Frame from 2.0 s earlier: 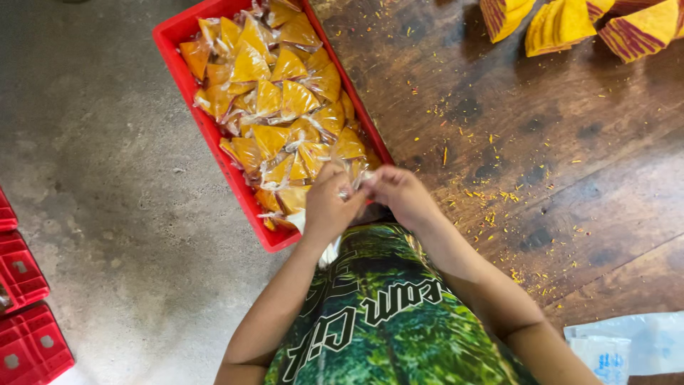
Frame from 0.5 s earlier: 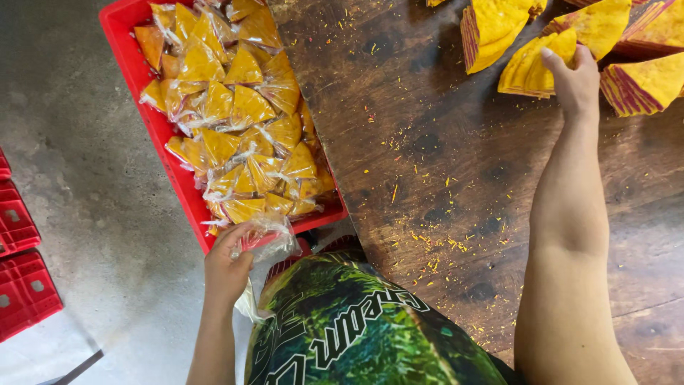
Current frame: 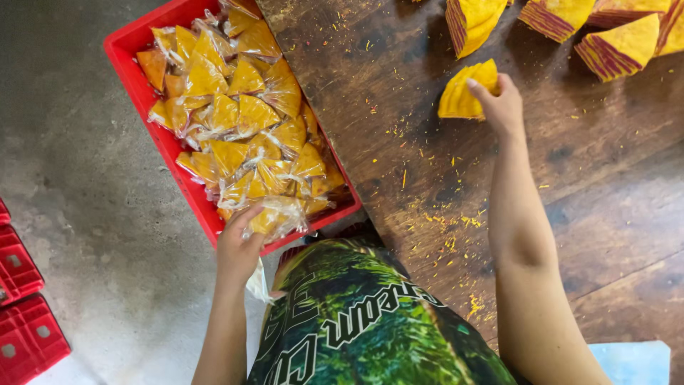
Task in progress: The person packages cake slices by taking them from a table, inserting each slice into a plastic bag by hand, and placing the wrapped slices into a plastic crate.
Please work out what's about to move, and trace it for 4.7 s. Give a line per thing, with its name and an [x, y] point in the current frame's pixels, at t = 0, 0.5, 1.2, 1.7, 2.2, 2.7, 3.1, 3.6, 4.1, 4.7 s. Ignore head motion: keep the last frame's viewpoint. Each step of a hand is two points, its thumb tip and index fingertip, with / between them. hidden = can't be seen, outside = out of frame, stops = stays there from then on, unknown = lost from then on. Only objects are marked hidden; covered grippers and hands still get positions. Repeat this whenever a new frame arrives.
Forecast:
stack of yellow cake slices: [468, 92] [412, 133] [376, 151] stops
yellow cake slice: hidden hidden [493, 166] [273, 235] [270, 229] [213, 196] [283, 223] [260, 210] [275, 219] [307, 254]
clear plastic bag: [278, 217] [283, 218] [277, 224] [271, 218] [264, 238] [224, 201] [279, 206] [263, 204] [278, 205] [296, 239]
bunch of empty plastic bags: [259, 283] [257, 278] [250, 281] [264, 285] [254, 298] [195, 271] [204, 273] [198, 274] [195, 270] [231, 284]
left hand: [256, 231]/[258, 204] [264, 229]/[268, 206] [262, 233]/[262, 210] [275, 232]/[263, 199] [272, 247]/[261, 209] [245, 240]/[239, 202] [255, 243]/[256, 207] [257, 244]/[256, 205] [253, 239]/[257, 200] [293, 266]/[290, 233]
right hand: [471, 84]/[481, 79] [424, 122]/[464, 99] [489, 170]/[516, 162] [277, 249]/[268, 230] [262, 246]/[263, 233] [271, 260]/[249, 233] [280, 241]/[276, 208] [274, 243]/[262, 212] [299, 228]/[299, 206] [291, 247]/[312, 240]

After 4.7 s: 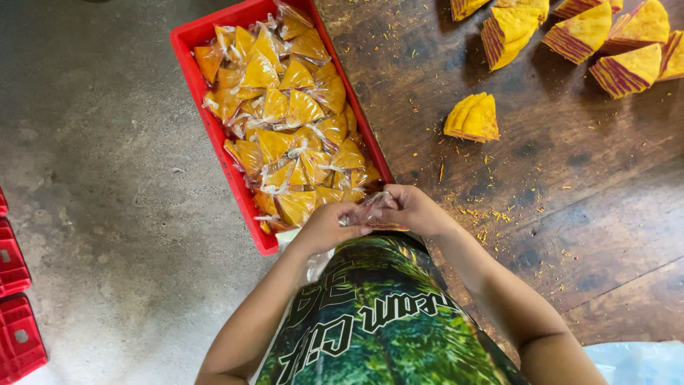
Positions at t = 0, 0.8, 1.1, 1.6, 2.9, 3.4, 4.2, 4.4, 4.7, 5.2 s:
yellow cake slice: [383, 225] [378, 230] [363, 223] [365, 234] [335, 93] stops
clear plastic bag: [373, 210] [375, 218] [366, 212] [362, 225] [333, 95] stops
clear plastic bag: hidden hidden hidden hidden [334, 201] [367, 202] [372, 188] [346, 188] [343, 186] [352, 195]
bunch of empty plastic bags: [305, 251] [326, 250] [341, 247] [308, 251] [348, 241] [306, 247] [291, 233] [287, 229] [313, 248] [315, 250]
left hand: [367, 235]/[364, 206] [363, 199]/[371, 201] [353, 195]/[358, 208] [357, 219]/[356, 172] [341, 193]/[327, 174] [343, 191]/[343, 177] [351, 203]/[353, 204] [331, 203]/[333, 178] [323, 199]/[323, 174] [335, 207]/[342, 179]
right hand: [372, 213]/[391, 209] [392, 189]/[385, 190] [395, 190]/[386, 192] [359, 202]/[359, 200] [353, 194]/[357, 196] [384, 184]/[382, 181] [382, 186]/[380, 172] [412, 163]/[423, 144] [455, 139]/[483, 108] [484, 150]/[498, 139]

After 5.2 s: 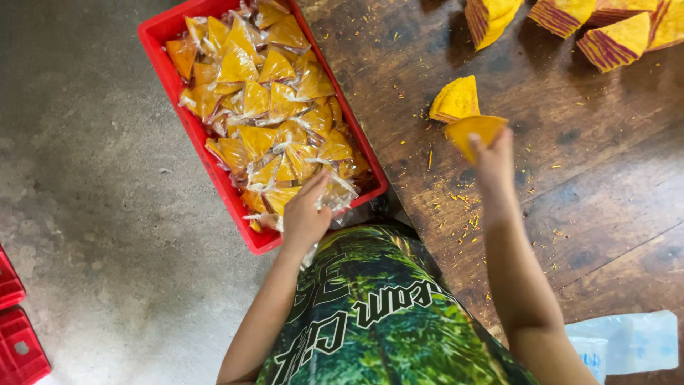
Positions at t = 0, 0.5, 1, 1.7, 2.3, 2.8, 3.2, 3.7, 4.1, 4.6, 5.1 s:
yellow cake slice: [473, 134] [348, 202] [366, 241] [374, 237] [350, 242] [362, 231] [338, 172] [322, 111] stops
clear plastic bag: [337, 194] [346, 206] [356, 222] [366, 226] [348, 230] [351, 220] [333, 168] [320, 108] stops
clear plastic bag: hidden hidden hidden hidden hidden hidden hidden [337, 191] [360, 202] [327, 184] [359, 197]
bunch of empty plastic bags: [305, 251] [311, 245] [297, 268] [323, 254] [287, 242] [318, 277] [313, 253] [328, 224] [311, 252] [301, 246] [292, 241]
left hand: [321, 205]/[326, 176] [345, 217]/[347, 178] [344, 239]/[344, 208] [336, 214]/[343, 211] [342, 225]/[337, 180] [359, 231]/[352, 219] [328, 215]/[324, 202] [284, 180]/[273, 170] [345, 209]/[346, 213] [343, 206]/[327, 208] [344, 220]/[353, 205]
right hand: [472, 133]/[486, 121] [355, 211]/[349, 186] [361, 210]/[365, 204] [376, 206]/[369, 209] [342, 208]/[346, 208] [351, 210]/[350, 212] [343, 176]/[340, 175] [360, 176]/[361, 178] [371, 180]/[371, 175] [343, 206]/[340, 204] [374, 198]/[366, 179]

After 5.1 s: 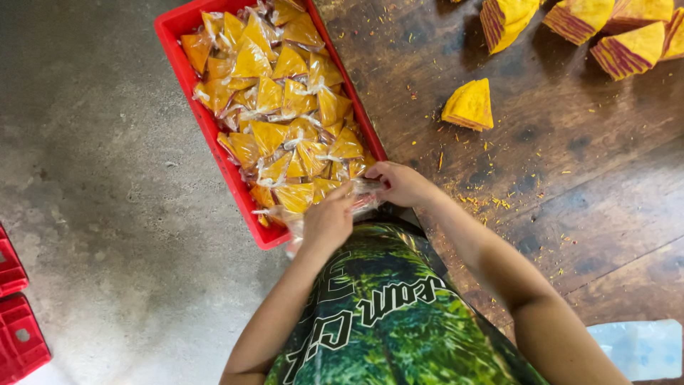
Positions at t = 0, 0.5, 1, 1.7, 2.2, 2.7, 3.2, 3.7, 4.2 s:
stack of yellow cake slices: [468, 106] [461, 108] [457, 111] [449, 90] [453, 96] [460, 104] stops
yellow cake slice: hidden hidden hidden hidden [438, 96] [392, 114] [347, 197] [366, 242] [376, 229]
clear plastic bag: [363, 194] [352, 197] [360, 201] [355, 199] [354, 198] [348, 193] [342, 207] [355, 222] [370, 223]
bunch of empty plastic bags: [295, 234] [286, 226] [290, 227] [289, 229] [289, 227] [289, 227] [301, 234] [314, 242] [328, 250]
left hand: [348, 215]/[358, 201] [333, 211]/[337, 185] [340, 212]/[346, 185] [336, 212]/[339, 183] [335, 212]/[339, 185] [343, 207]/[335, 182] [341, 219]/[342, 177] [344, 237]/[343, 204] [341, 214]/[353, 205]
right hand: [378, 195]/[370, 176] [465, 122]/[494, 111] [462, 109]/[498, 101] [447, 105]/[469, 75] [441, 110]/[458, 94] [405, 129]/[417, 106] [347, 207]/[348, 185] [360, 215]/[371, 212] [364, 203]/[356, 207]

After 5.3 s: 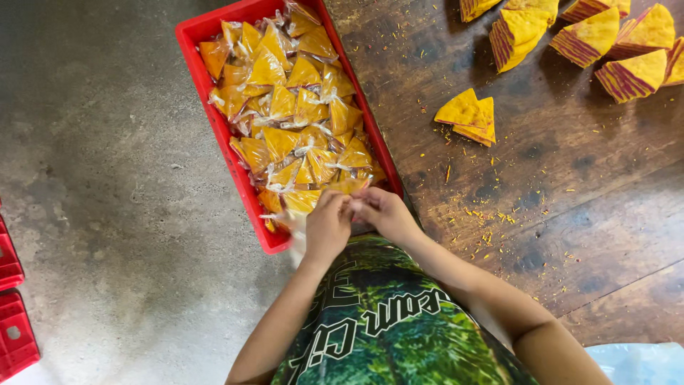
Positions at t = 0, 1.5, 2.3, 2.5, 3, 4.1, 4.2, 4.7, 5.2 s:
yellow cake slice: [458, 109] [458, 109] [458, 109] [457, 104] [439, 100] [371, 243] [375, 231] [355, 167] [355, 229]
clear plastic bag: hidden [368, 195] [338, 194] [332, 193] [344, 201] [358, 228] [366, 217] [355, 177] [356, 224]
bunch of empty plastic bags: [296, 233] [331, 233] hidden hidden hidden [314, 265] [314, 246] [319, 245] [324, 243]
left hand: [351, 206]/[351, 198] [345, 208]/[342, 213] [324, 210]/[324, 182] [314, 210]/[313, 184] [332, 218]/[333, 188] [351, 242]/[356, 206] [355, 242]/[359, 221] [347, 206]/[344, 203] [341, 198]/[341, 198]
right hand: [359, 201]/[357, 203] [391, 176]/[395, 160] [400, 161]/[408, 143] [466, 116]/[497, 113] [447, 113]/[464, 106] [362, 216]/[363, 212] [361, 203]/[354, 195] [376, 201]/[371, 207] [375, 212]/[371, 211]

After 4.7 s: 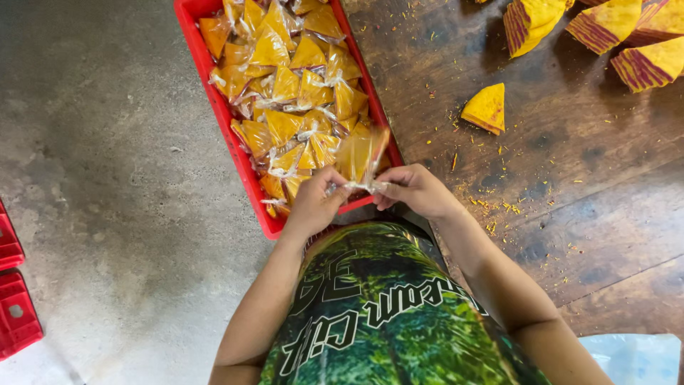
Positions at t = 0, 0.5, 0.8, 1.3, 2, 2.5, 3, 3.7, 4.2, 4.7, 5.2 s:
yellow cake slice: [361, 153] [360, 217] [357, 224] [359, 172] [362, 100] stops
yellow cake slice: hidden hidden hidden hidden hidden hidden hidden hidden [447, 100] [351, 183] [357, 182]
clear plastic bag: [360, 164] [360, 212] [353, 214] [356, 205] [362, 97] stops
clear plastic bag: hidden hidden hidden hidden [329, 196] [372, 190] [363, 173] [330, 185] [356, 186] stops
bunch of empty plastic bags: [321, 231] [327, 230] [328, 228] [331, 225] [335, 220] [315, 229] hidden hidden hidden hidden hidden
left hand: [351, 193]/[347, 190] [345, 185]/[345, 184] [352, 207]/[354, 164] [364, 214]/[360, 205] [329, 168]/[321, 164] [335, 182]/[340, 169] [358, 189]/[346, 197] [319, 198]/[316, 171] [337, 201]/[339, 170] [343, 195]/[337, 157] [349, 194]/[343, 153]
right hand: [380, 189]/[375, 195] [380, 200]/[376, 199] [350, 196]/[349, 190] [359, 194]/[364, 193] [339, 201]/[348, 197] [387, 168]/[390, 166] [389, 175]/[387, 177] [478, 115]/[522, 98] [459, 100]/[473, 95] [365, 197]/[355, 174] [356, 190]/[353, 170]

